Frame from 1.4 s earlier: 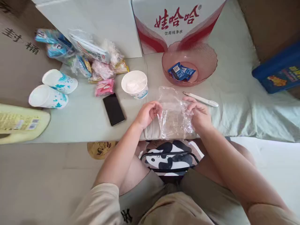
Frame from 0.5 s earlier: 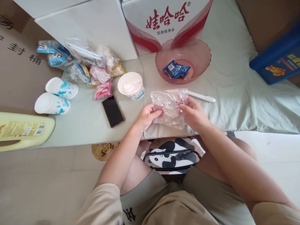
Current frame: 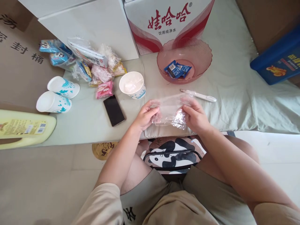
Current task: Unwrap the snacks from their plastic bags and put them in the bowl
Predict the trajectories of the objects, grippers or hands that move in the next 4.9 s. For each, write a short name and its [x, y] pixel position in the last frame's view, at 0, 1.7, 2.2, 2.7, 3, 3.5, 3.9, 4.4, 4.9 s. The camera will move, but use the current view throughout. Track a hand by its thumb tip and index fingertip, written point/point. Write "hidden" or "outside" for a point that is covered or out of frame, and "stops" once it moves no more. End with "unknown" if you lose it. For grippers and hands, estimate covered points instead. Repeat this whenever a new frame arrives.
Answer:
clear plastic bag: [105, 91] [105, 91] [105, 91] [88, 83] [94, 95] [161, 98] [155, 97] [148, 95] [169, 105]
pink snack packets: [105, 89] [105, 89] [105, 89] [85, 79] [87, 96] [162, 97] [154, 96] [146, 94] [166, 102]
white utility knife: [199, 96] [199, 96] [199, 96] [199, 96] [199, 96] [197, 94] [182, 102] [184, 105] [197, 98]
left hand: [162, 109]/[160, 106] [131, 87]/[131, 82] unknown
right hand: [181, 106]/[180, 103] [172, 113]/[168, 112] [173, 115]/[169, 114] [171, 115]/[168, 116] [173, 116]/[170, 117] [200, 99]/[199, 95] [188, 107]/[184, 111] [188, 107]/[183, 105] [182, 111]/[176, 103]

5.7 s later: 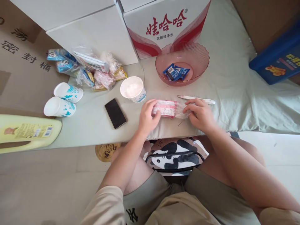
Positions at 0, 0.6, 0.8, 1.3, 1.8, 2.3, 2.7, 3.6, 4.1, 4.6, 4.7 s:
clear plastic bag: [170, 109] [170, 110] [170, 110] [171, 115] [169, 114] [165, 113] [163, 114] [157, 114] [158, 115] [154, 115] [152, 113]
pink snack packets: [164, 109] [166, 109] [166, 110] [170, 113] [169, 112] [166, 112] [167, 111] [167, 112] [165, 112] [167, 115] [170, 113]
left hand: [163, 112]/[160, 104] [164, 115]/[163, 115] [158, 110]/[155, 112] [149, 117]/[150, 109] [151, 107]/[152, 109] [144, 105]/[145, 107] [142, 101]/[143, 106] [141, 104]/[138, 103] [151, 122]/[147, 116] [146, 116]/[141, 117] [141, 112]/[137, 115]
right hand: [191, 113]/[183, 113] [190, 112]/[185, 115] [191, 112]/[186, 114] [203, 107]/[197, 104] [200, 98]/[197, 97] [184, 109]/[180, 107] [193, 111]/[191, 113] [182, 128]/[180, 131] [178, 110]/[170, 106] [169, 118]/[163, 107] [171, 117]/[166, 107]

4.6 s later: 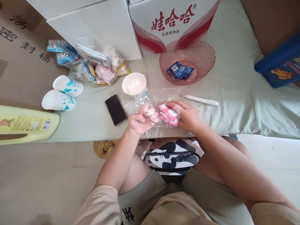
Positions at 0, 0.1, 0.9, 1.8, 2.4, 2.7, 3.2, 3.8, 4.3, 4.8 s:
clear plastic bag: [157, 112] [155, 110] [152, 108] [162, 116] [162, 96] [172, 112] [174, 122] [176, 117] [180, 111] [179, 118]
pink snack packets: [169, 114] [172, 112] [178, 109] [201, 50] [204, 63] stops
left hand: [148, 113]/[142, 114] [143, 109]/[139, 113] [129, 113]/[124, 109] [134, 114]/[131, 107] [140, 115]/[138, 108] [148, 111]/[146, 103] [168, 135]/[172, 118] [150, 122]/[147, 122] [149, 112]/[150, 117] [149, 108]/[150, 114]
right hand: [171, 117]/[165, 106] [173, 116]/[168, 105] [180, 113]/[176, 102] [196, 53]/[209, 41] [186, 107]/[181, 100] [193, 128]/[195, 131] [185, 140]/[181, 141] [203, 136]/[205, 136] [220, 116]/[212, 124] unknown

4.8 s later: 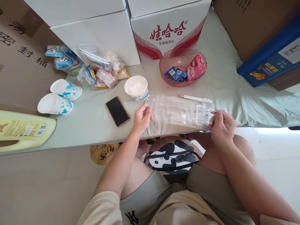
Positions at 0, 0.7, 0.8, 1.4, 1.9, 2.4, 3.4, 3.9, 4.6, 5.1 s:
clear plastic bag: [180, 113] [176, 116] [174, 116] [179, 121] [169, 106] [176, 104] [173, 113] [171, 106] [173, 106] [136, 88]
left hand: [153, 106]/[152, 112] [151, 110]/[151, 111] [152, 110]/[153, 106] [162, 107]/[158, 96] [168, 108]/[168, 107] [166, 109]/[166, 107] [169, 108]/[166, 102] [164, 107]/[162, 105] [167, 112]/[163, 107] [138, 87]/[135, 86]

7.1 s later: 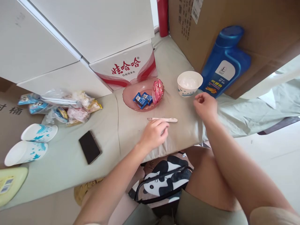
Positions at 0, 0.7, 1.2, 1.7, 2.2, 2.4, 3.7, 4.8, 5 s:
white and blue paper cup: [40, 133] [40, 133] [40, 133] [40, 133] [40, 133] [40, 133] [106, 118] [108, 112] [108, 112]
white snack pack in clear bag: [60, 100] [60, 100] [60, 100] [66, 108] [66, 132] [63, 133] [61, 134] [132, 136] [129, 125]
left hand: [165, 129]/[170, 129] [141, 144]/[146, 143] [108, 141]/[112, 135] [104, 140]/[108, 136] [71, 139]/[66, 131] [68, 143]/[70, 136] [75, 138]/[74, 135] [135, 146]/[138, 134] [131, 138]/[133, 124]
right hand: [194, 103]/[195, 101] [181, 102]/[179, 97] [107, 117]/[107, 116] [71, 117]/[62, 113] [53, 145]/[49, 132] outside [111, 125]/[114, 125] [134, 136]/[130, 136] [136, 139]/[129, 133]

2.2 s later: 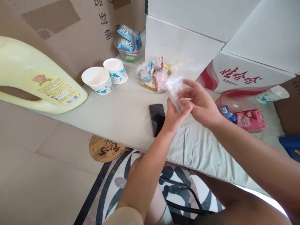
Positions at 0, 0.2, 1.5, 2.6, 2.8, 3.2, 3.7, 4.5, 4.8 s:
white utility knife: [241, 146] [241, 146] [241, 146] [241, 146] [241, 146] [237, 143] [262, 140] [249, 134] [220, 145]
white and blue paper cup: [116, 71] [116, 71] [202, 104] [215, 102] stops
white snack pack in clear bag: [175, 91] [162, 88] [164, 88] [225, 140] [226, 128] [217, 120] [231, 141] [216, 129] [210, 127]
left hand: [187, 104]/[181, 92] [175, 104]/[172, 97] [181, 103]/[174, 99] [231, 153]/[221, 139] [239, 145]/[227, 129] [230, 130]/[216, 120] [229, 146]/[219, 136] [228, 133]/[214, 122] [221, 126]/[210, 119]
right hand: [183, 99]/[182, 84] [180, 73]/[175, 68] [208, 115]/[208, 116] [234, 143]/[225, 139] [224, 145]/[220, 134] [245, 144]/[242, 138] [262, 141]/[252, 138] [239, 138]/[241, 128] [220, 147]/[221, 136]

